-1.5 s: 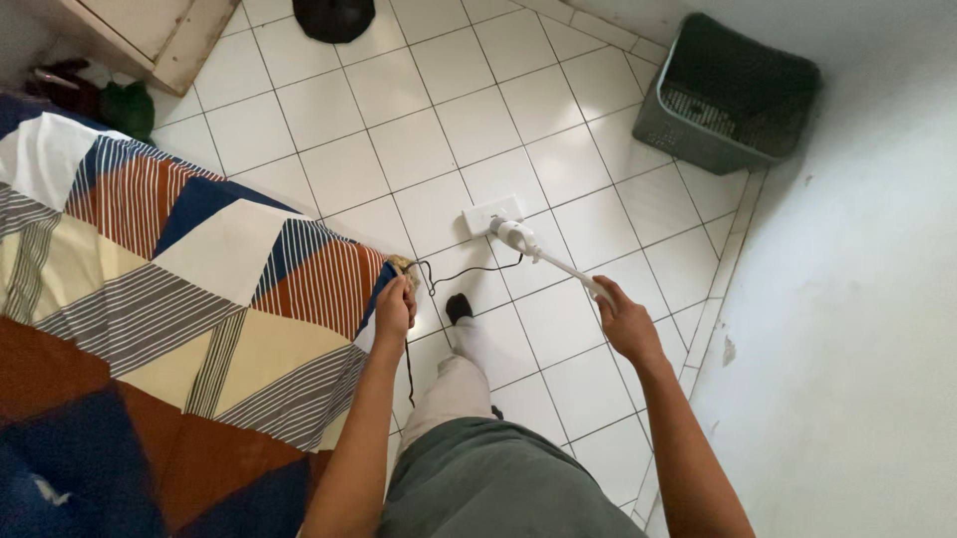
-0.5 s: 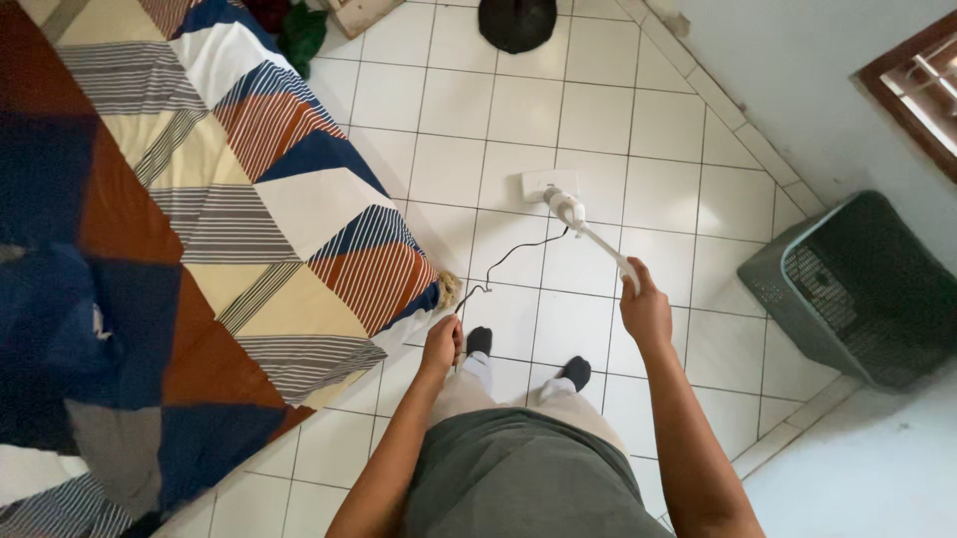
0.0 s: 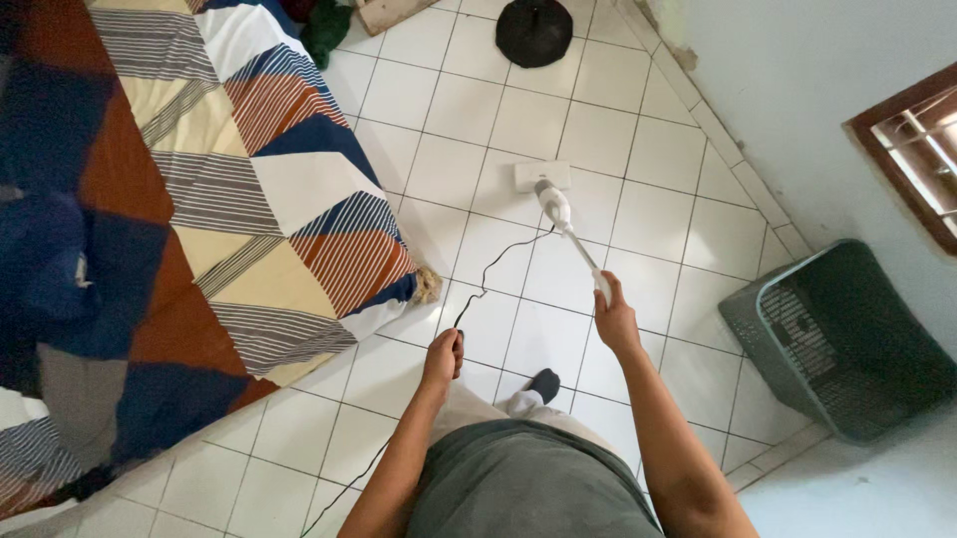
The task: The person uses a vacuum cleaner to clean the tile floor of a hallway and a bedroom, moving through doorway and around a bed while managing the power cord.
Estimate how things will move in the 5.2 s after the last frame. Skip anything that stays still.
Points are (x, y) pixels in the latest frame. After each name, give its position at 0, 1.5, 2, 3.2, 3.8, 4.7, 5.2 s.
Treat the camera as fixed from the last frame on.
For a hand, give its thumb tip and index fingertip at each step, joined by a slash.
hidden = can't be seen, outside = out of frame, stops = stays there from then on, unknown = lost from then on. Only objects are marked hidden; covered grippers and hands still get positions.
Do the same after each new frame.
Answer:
white stick vacuum cleaner: (555, 205) (523, 160) (497, 114) (449, 97) (452, 114) (381, 62) outside
black power cord: (476, 294) (464, 210) (464, 171) (448, 189) (422, 194) (367, 126) (305, 46)
left hand: (453, 330)/(457, 347) (450, 219)/(459, 231) (461, 182)/(474, 191) (457, 211)/(472, 214) (421, 204)/(432, 211) (368, 142)/(379, 152) (316, 76)/(324, 81)
right hand: (598, 293)/(604, 273) (619, 183)/(635, 185) (595, 117)/(608, 123) (534, 102)/(546, 104) (541, 110)/(551, 122) (443, 63)/(453, 81) outside/(382, 13)

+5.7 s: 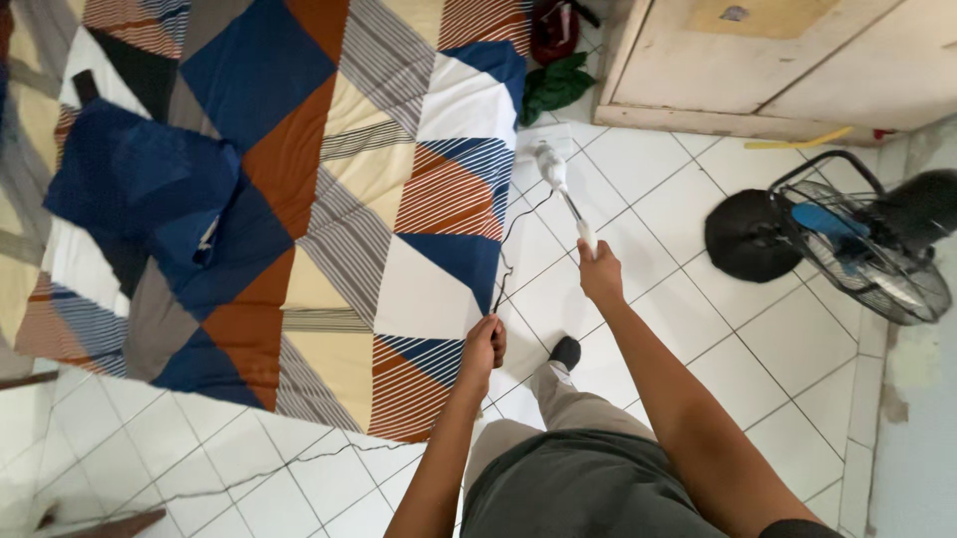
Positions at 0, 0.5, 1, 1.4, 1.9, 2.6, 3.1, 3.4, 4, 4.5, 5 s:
white stick vacuum cleaner: (553, 170) (611, 239) (628, 261) (603, 227) (602, 331) (645, 416) (667, 313) (671, 267) (670, 196) (725, 250) (734, 176)
black power cord: (504, 272) (536, 289) (554, 292) (549, 309) (524, 395) (539, 433) (578, 363) (593, 330) (604, 265) (617, 244) (630, 189)
left hand: (494, 317)/(496, 334) (517, 292)/(518, 308) (539, 300)/(538, 317) (528, 330)/(528, 348) (504, 410)/(503, 426) (524, 442)/(522, 459) (562, 372)/(562, 388) (578, 348)/(580, 365) (589, 294)/(590, 313) (601, 232)/(596, 247) (587, 199)/(584, 213)
right hand: (581, 241)/(590, 259) (685, 308)/(686, 330) (674, 313)/(672, 344) (641, 314)/(639, 336) (647, 426)/(645, 446) (679, 476)/(662, 477) (699, 386)/(691, 401) (705, 349)/(697, 362) (720, 289)/(719, 298) (757, 319)/(744, 339) (746, 283)/(742, 301)

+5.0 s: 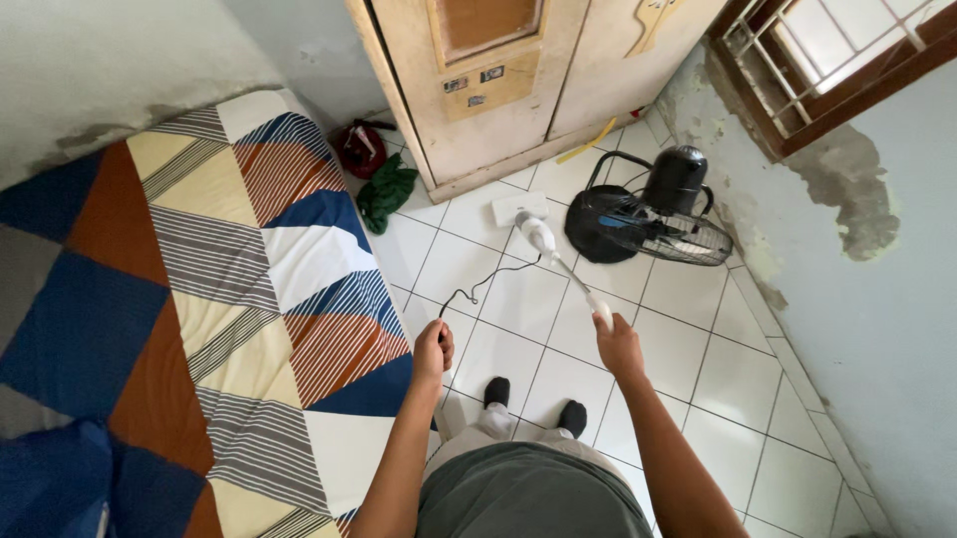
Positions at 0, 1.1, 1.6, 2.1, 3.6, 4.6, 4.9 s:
white stick vacuum cleaner: (540, 236) (536, 225) (559, 300) (543, 253) outside (812, 458) (818, 495)
black power cord: (467, 296) (468, 298) (485, 328) (473, 322) (626, 532) (704, 447) (708, 439)
left hand: (438, 322)/(441, 336) (443, 330)/(446, 346) (469, 327)/(470, 343) (467, 347)/(466, 364) (614, 511)/(606, 529) (648, 439)/(639, 454) (674, 431)/(673, 442)
right hand: (596, 313)/(605, 324) (585, 298)/(597, 308) (629, 358)/(626, 379) (582, 326)/(581, 344) outside outside outside

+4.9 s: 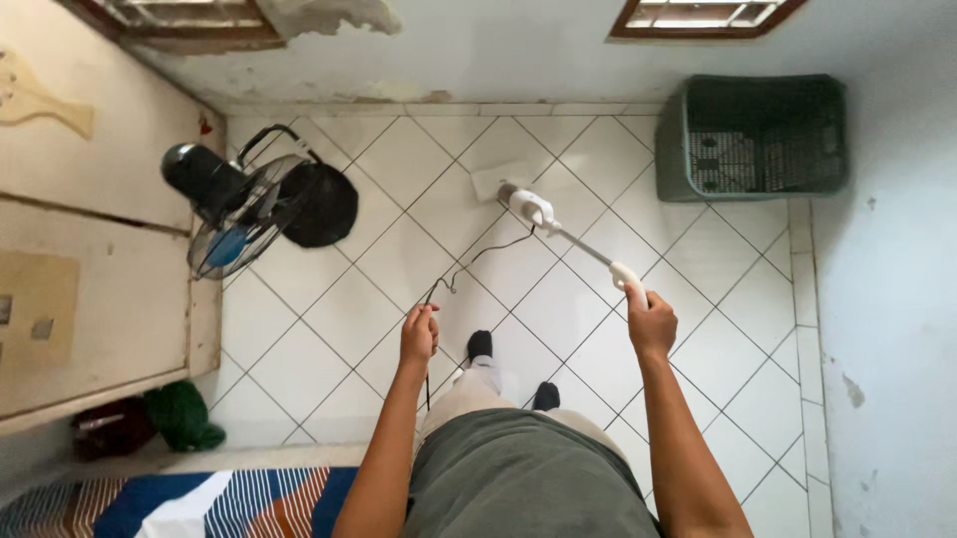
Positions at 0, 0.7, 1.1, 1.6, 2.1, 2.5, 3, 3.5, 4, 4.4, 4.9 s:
white stick vacuum cleaner: (531, 209) (670, 261) (719, 222) (758, 211) (799, 199) (770, 106) (790, 117) (901, 204) outside (926, 288) (875, 285)
black power cord: (449, 279) (551, 278) (625, 287) (763, 276) (823, 178) (761, 125) (747, 142) (837, 218) outside outside outside
left hand: (427, 308)/(439, 311) (503, 288)/(502, 302) (561, 303)/(563, 318) (681, 276)/(681, 292) (732, 183)/(732, 199) (690, 158)/(694, 172) (691, 175)/(696, 187) (753, 216)/(760, 228) (864, 284)/(870, 297) (879, 306)/(882, 320) (881, 329)/(868, 337)
right hand: (630, 286)/(631, 304) (740, 333)/(725, 353) (784, 293)/(773, 308) (827, 293)/(814, 316) (859, 275)/(841, 300) (822, 192)/(812, 203) (899, 178)/(880, 187) outside outside outside (952, 299)/(948, 301)

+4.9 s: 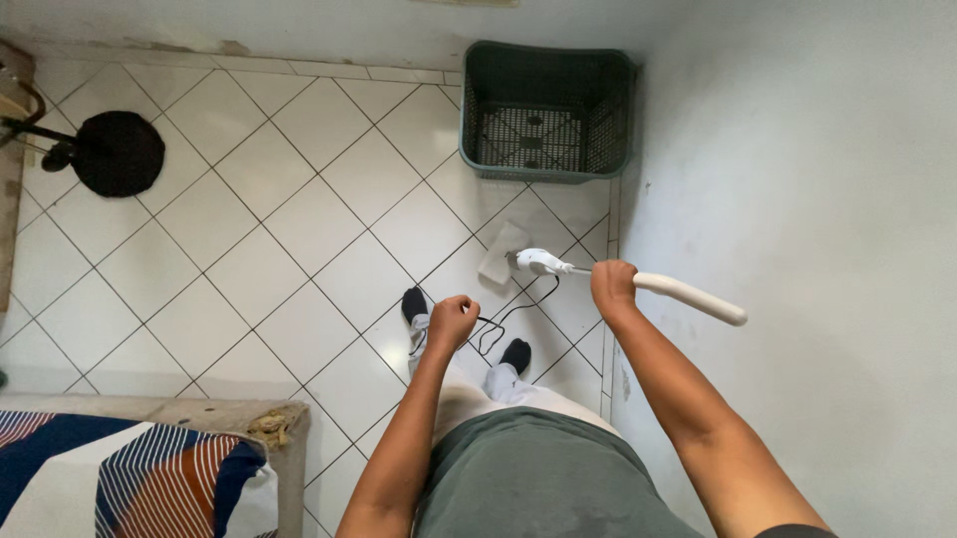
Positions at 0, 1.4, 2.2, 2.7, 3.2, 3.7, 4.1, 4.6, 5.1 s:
white stick vacuum cleaner: (544, 263) (450, 276) (493, 282) (495, 289) (543, 290) (585, 291) (599, 282) (601, 279) (598, 274)
black power cord: (489, 330) (455, 286) stops
left hand: (476, 301)/(473, 310) (430, 293)/(416, 262) (486, 305)/(474, 269) (469, 304)/(461, 277) (490, 319)/(477, 283) (486, 329)/(476, 308) (491, 330)/(482, 317) (511, 316)/(502, 306) (498, 310)/(492, 303)
right hand: (609, 283)/(607, 285) (587, 276)/(612, 269) (477, 289)/(512, 286) (564, 300)/(590, 280) (627, 313)/(646, 319) (648, 308)/(648, 312) (648, 298)/(647, 301) (645, 297)/(644, 301) (634, 296)/(632, 288)

